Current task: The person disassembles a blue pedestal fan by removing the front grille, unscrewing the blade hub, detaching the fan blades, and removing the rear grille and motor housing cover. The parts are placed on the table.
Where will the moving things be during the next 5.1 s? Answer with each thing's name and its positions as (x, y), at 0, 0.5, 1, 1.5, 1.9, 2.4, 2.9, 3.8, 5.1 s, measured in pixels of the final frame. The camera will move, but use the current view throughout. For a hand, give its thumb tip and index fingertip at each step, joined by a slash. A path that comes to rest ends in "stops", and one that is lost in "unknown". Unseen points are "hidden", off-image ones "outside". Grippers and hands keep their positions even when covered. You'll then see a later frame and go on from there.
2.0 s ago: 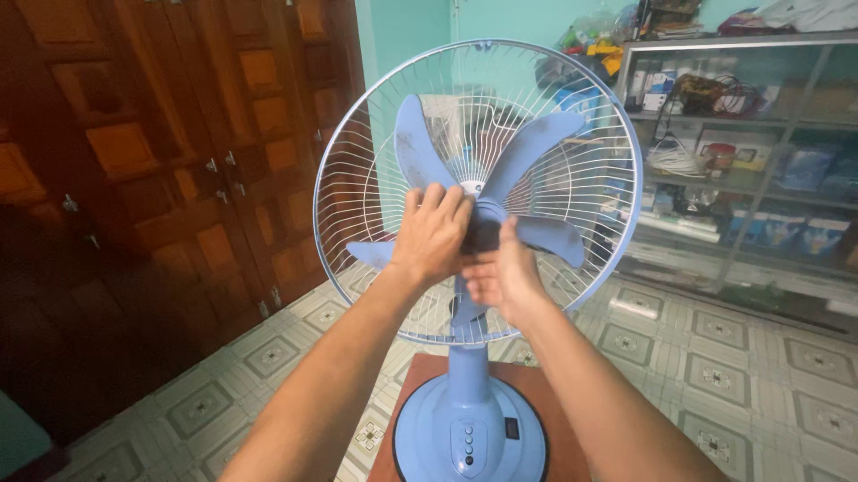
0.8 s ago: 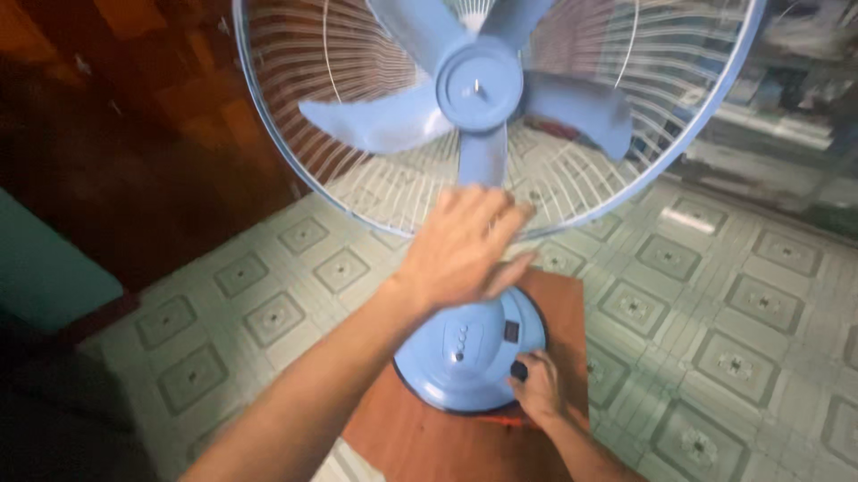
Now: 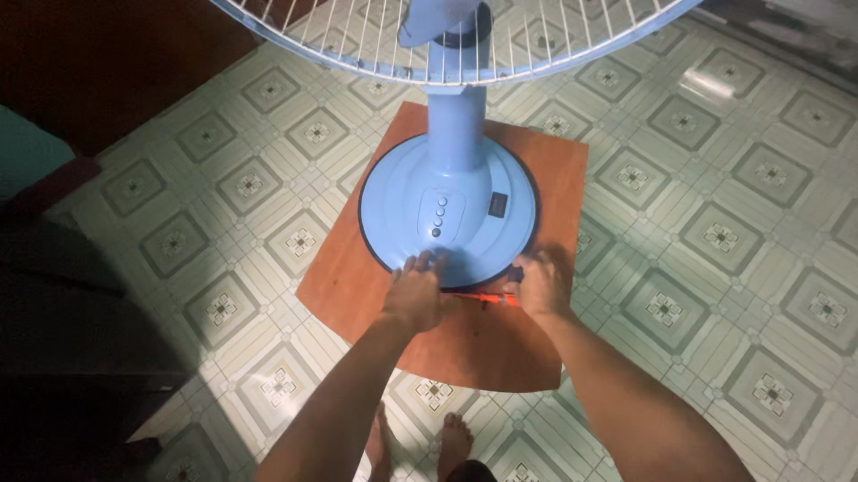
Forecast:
round black blade cap: (516, 274) (525, 268) (533, 262) stops
blue five-blade fan propeller: (436, 16) (436, 16) (436, 16) outside outside outside outside outside (576, 241)
blue-rimmed rear wire grille: (456, 27) (456, 27) (456, 27) (456, 27) (456, 27) (456, 27) (456, 27) (456, 27) outside
left hand: (453, 303)/(440, 249) (455, 298)/(443, 249) (422, 59)/(402, 3) outside outside outside outside outside (494, 134)/(430, 101)
right hand: (507, 288)/(516, 266) (510, 256)/(519, 245) outside outside outside outside outside outside (602, 242)/(599, 251)

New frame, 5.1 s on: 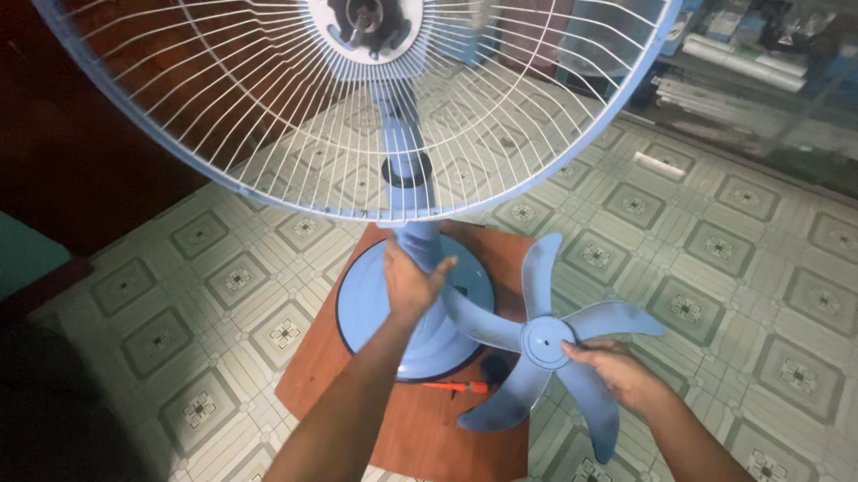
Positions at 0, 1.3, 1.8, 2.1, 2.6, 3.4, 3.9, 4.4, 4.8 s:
blue five-blade fan propeller: (547, 343) (540, 239) (523, 254) (524, 251) (525, 248) (534, 252) (532, 244) (530, 261) (529, 269)
blue-rimmed rear wire grille: (365, 27) (416, 20) (439, 14) (425, 6) (371, 220) stops
left hand: (454, 260)/(396, 234) (446, 211)/(400, 190) (442, 208)/(395, 183) (443, 223)/(406, 210) (534, 258)/(492, 241) (510, 251)/(472, 230) (505, 235)/(470, 210) (511, 243)/(452, 212) (514, 254)/(453, 217)
right hand: (566, 349)/(566, 356) (530, 239)/(518, 237) (524, 249)/(513, 257) (524, 252)/(516, 263) (524, 270)/(523, 275) (537, 259)/(537, 267) (548, 245)/(544, 248) (545, 257)/(545, 260) (541, 267)/(541, 268)

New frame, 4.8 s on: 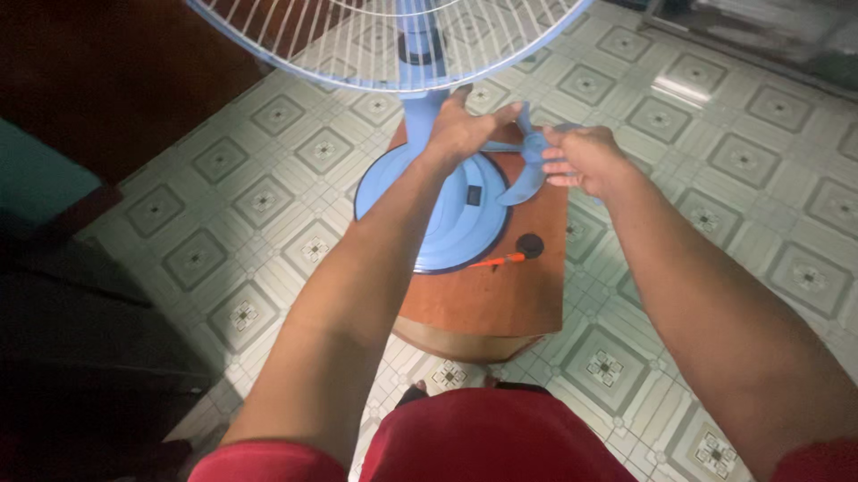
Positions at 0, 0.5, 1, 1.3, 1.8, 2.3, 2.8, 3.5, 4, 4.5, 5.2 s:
left hand: (518, 110)/(464, 88) (509, 125)/(461, 104) (536, 174)/(527, 139) (664, 188)/(651, 117) (443, 170)/(420, 155) (406, 175)/(383, 156) (598, 212)/(588, 188) (543, 165)/(534, 145) (412, 52)/(404, 27) outside outside
right hand: (545, 132)/(546, 139) (508, 124)/(502, 126) (508, 124)/(510, 130) (515, 177)/(495, 165) (513, 164)/(515, 172) (499, 158)/(501, 166) (455, 171)/(461, 170) (447, 200)/(435, 172) (429, 86)/(432, 57) outside outside

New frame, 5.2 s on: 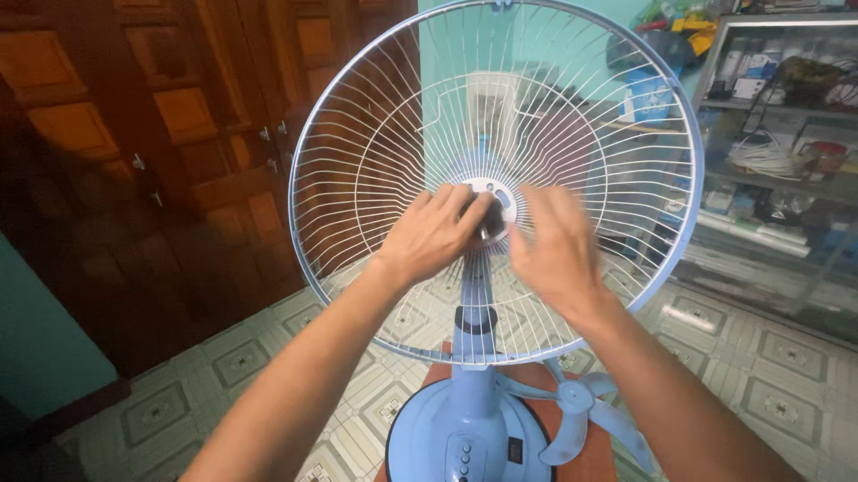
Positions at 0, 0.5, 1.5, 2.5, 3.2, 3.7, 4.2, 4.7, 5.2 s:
left hand: (476, 238)/(488, 192) (481, 231)/(498, 186) (501, 193)/(470, 239) (527, 249)/(478, 243) (506, 250)/(466, 236) (502, 242)/(488, 196) (512, 249)/(483, 208) (493, 265)/(464, 230) (501, 263)/(483, 199)
right hand: (512, 228)/(523, 182) (656, 135)/(703, 98) (674, 118)/(672, 125) (671, 114)/(669, 126) (679, 111)/(675, 129) stops

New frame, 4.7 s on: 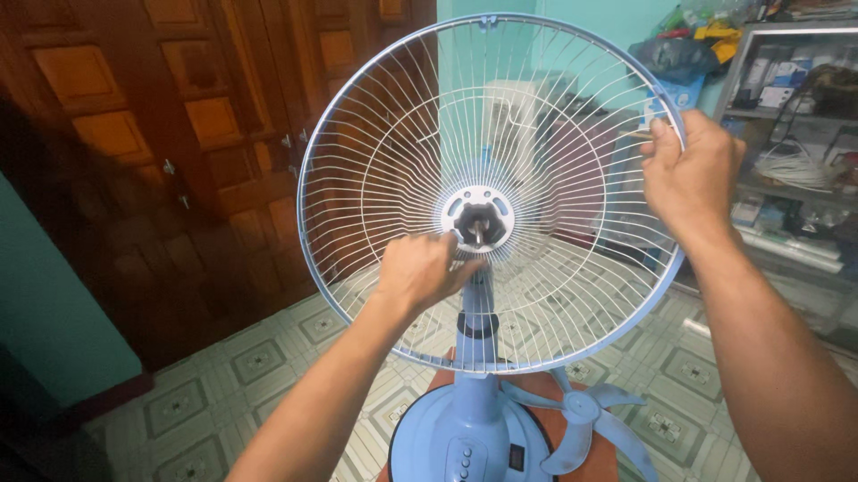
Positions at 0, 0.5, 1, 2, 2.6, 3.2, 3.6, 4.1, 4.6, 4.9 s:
blue-rimmed rear wire grille: (479, 220) (481, 219) (482, 222) (483, 218) (499, 230) (457, 305) outside outside outside outside
black star-shaped lock nut: (480, 225) (484, 227) (483, 229) (485, 230) (511, 238) (468, 299) outside outside outside outside
left hand: (479, 269)/(452, 234) (485, 267)/(468, 204) (486, 259)/(458, 228) (491, 255)/(481, 223) (519, 257)/(502, 216) (477, 335)/(468, 268) outside/(376, 463) outside outside outside
right hand: (659, 122)/(653, 130) (660, 123)/(654, 133) (663, 125)/(656, 128) (664, 123)/(657, 133) (697, 119)/(685, 133) (646, 180)/(635, 191) (569, 351)/(562, 355) outside outside outside

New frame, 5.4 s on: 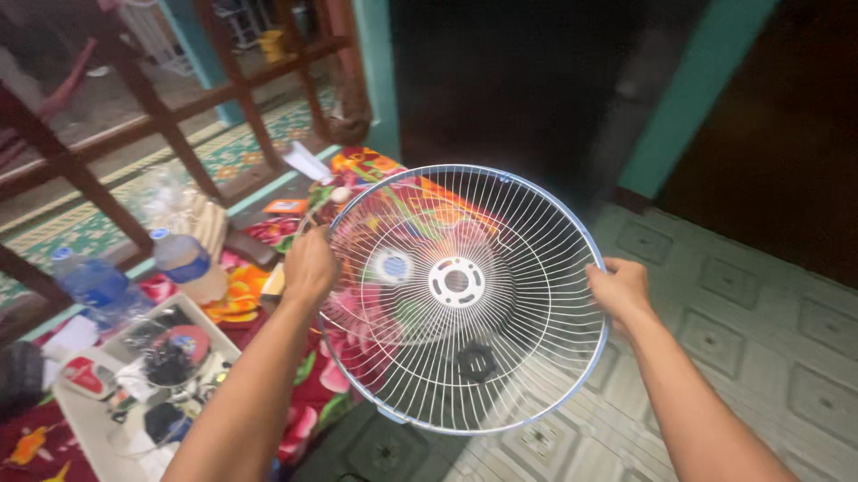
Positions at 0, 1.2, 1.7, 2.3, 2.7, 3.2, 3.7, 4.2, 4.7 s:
blue-rimmed rear wire grille: (456, 281) (385, 235) (387, 229) hidden hidden hidden hidden hidden hidden
black star-shaped lock nut: (476, 363) (403, 302) hidden hidden hidden hidden hidden hidden hidden
left hand: (323, 249)/(331, 234) (296, 224)/(295, 227) (500, 210)/(502, 206) outside unknown
right hand: (589, 268)/(592, 263) (471, 233)/(480, 228) (550, 233)/(540, 248) outside unknown

